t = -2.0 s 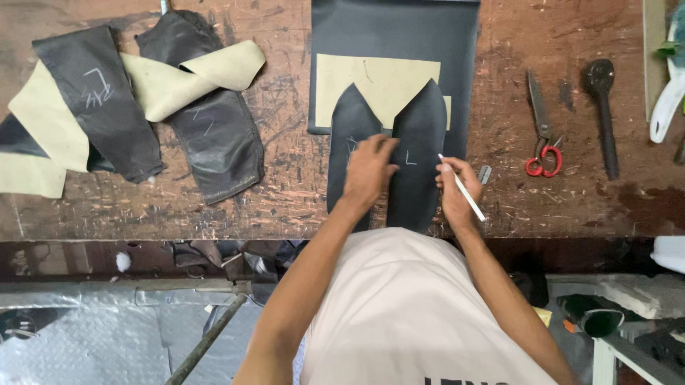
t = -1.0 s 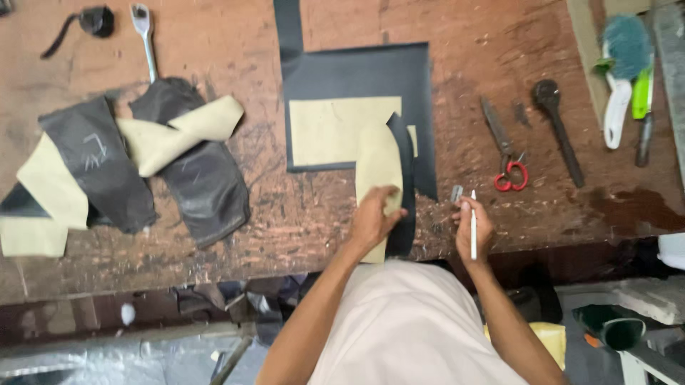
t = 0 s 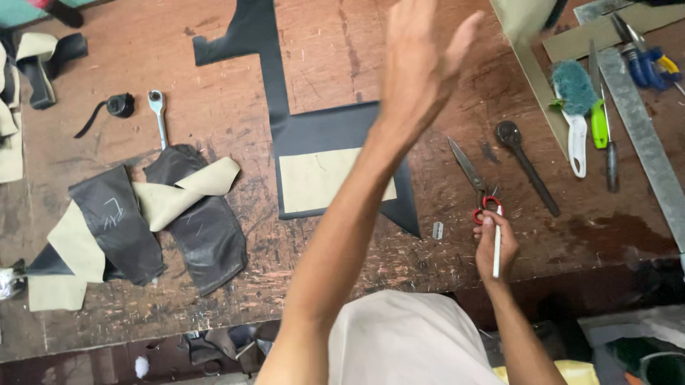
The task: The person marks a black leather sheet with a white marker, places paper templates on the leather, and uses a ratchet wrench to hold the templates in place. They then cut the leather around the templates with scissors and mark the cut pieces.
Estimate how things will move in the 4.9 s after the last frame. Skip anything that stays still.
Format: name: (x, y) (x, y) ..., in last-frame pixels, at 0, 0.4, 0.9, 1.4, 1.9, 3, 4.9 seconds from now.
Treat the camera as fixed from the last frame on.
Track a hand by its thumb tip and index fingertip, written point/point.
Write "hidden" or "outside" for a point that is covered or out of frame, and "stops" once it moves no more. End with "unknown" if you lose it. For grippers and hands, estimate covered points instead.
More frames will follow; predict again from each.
white marker: (498, 243) (430, 232) (395, 236) (421, 219) (444, 229) (384, 261) (386, 246)
beige notched paper template: (326, 180) (337, 178) (331, 183) (334, 185) (350, 204) (344, 212) (344, 212)
large black leather sheet with cutouts: (326, 132) (326, 132) (330, 136) (332, 137) (340, 152) (330, 161) (330, 161)
dark brown marked leather piece: (116, 222) (116, 222) (116, 222) (116, 222) (116, 222) (100, 206) (256, 191)
left hand: (471, 35)/outside (346, 201)/(331, 176) (338, 202)/(320, 182) (299, 202)/(274, 201) (306, 229)/(292, 225) (153, 228)/(146, 223) (84, 254)/(78, 256)
right hand: (487, 221)/(484, 214) (418, 220)/(419, 211) (386, 225)/(384, 212) (408, 212)/(418, 204) (427, 224)/(441, 218) (371, 247)/(377, 238) (367, 239)/(377, 225)

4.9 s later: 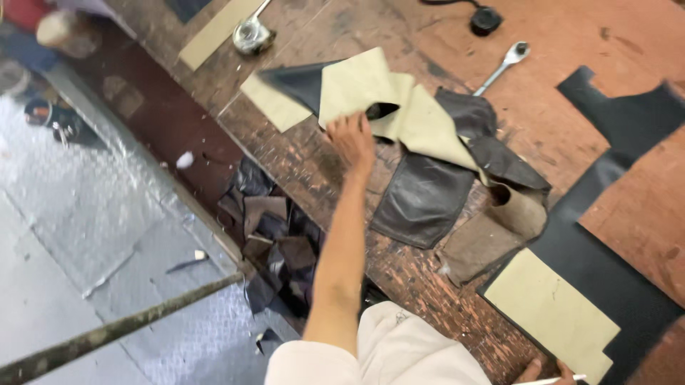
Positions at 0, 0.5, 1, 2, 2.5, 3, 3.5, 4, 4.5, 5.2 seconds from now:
white marker: (557, 380) (564, 379) (571, 379) (549, 382) outside outside outside outside outside outside
beige notched paper template: (551, 315) (551, 315) (551, 315) (551, 315) (551, 315) (551, 315) (550, 308) (548, 310) (546, 309) (538, 304)
dark brown marked leather piece: (501, 214) (501, 214) (501, 214) (501, 214) (501, 214) (496, 168) stops
wide black leather panel with cream backing: (355, 91) hidden hidden (383, 104) stops
right hand: (541, 352)/(568, 357) (540, 345)/(564, 349) (545, 345)/(568, 347) (542, 358)/(568, 362) (547, 363)/(577, 369) (563, 374)/(585, 380) (593, 374)/outside (587, 375)/outside (584, 374)/outside outside

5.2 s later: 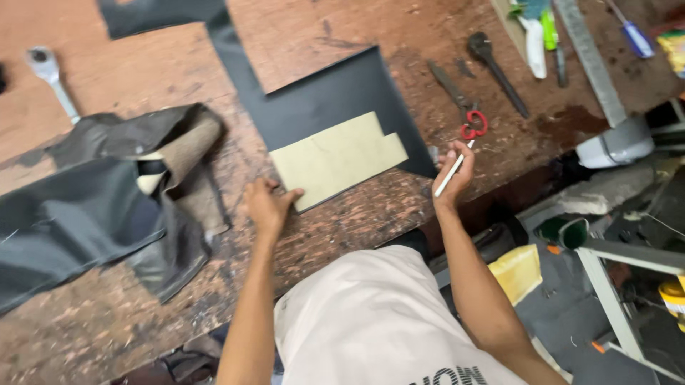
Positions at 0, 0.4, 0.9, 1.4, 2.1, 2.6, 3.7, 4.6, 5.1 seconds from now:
white marker: (454, 169) (517, 79) (505, 57) (356, 156) (332, 146) (504, 111) (513, 122) stops
black ratchet wrench: (497, 72) (498, 65) (502, 53) (347, 145) (326, 161) (334, 162) stops
left hand: (301, 191)/(275, 188) (283, 182)/(267, 185) (297, 191)/(276, 192) (302, 195)/(278, 190) (301, 194)/(277, 189) (320, 193)/(306, 185) (302, 201)/(292, 209) stops
right hand: (451, 144)/(456, 135) (503, 89)/(512, 79) (498, 65)/(502, 62) (360, 153)/(353, 140) (340, 155)/(339, 139) (496, 127)/(502, 117) (400, 154)/(408, 139) stops

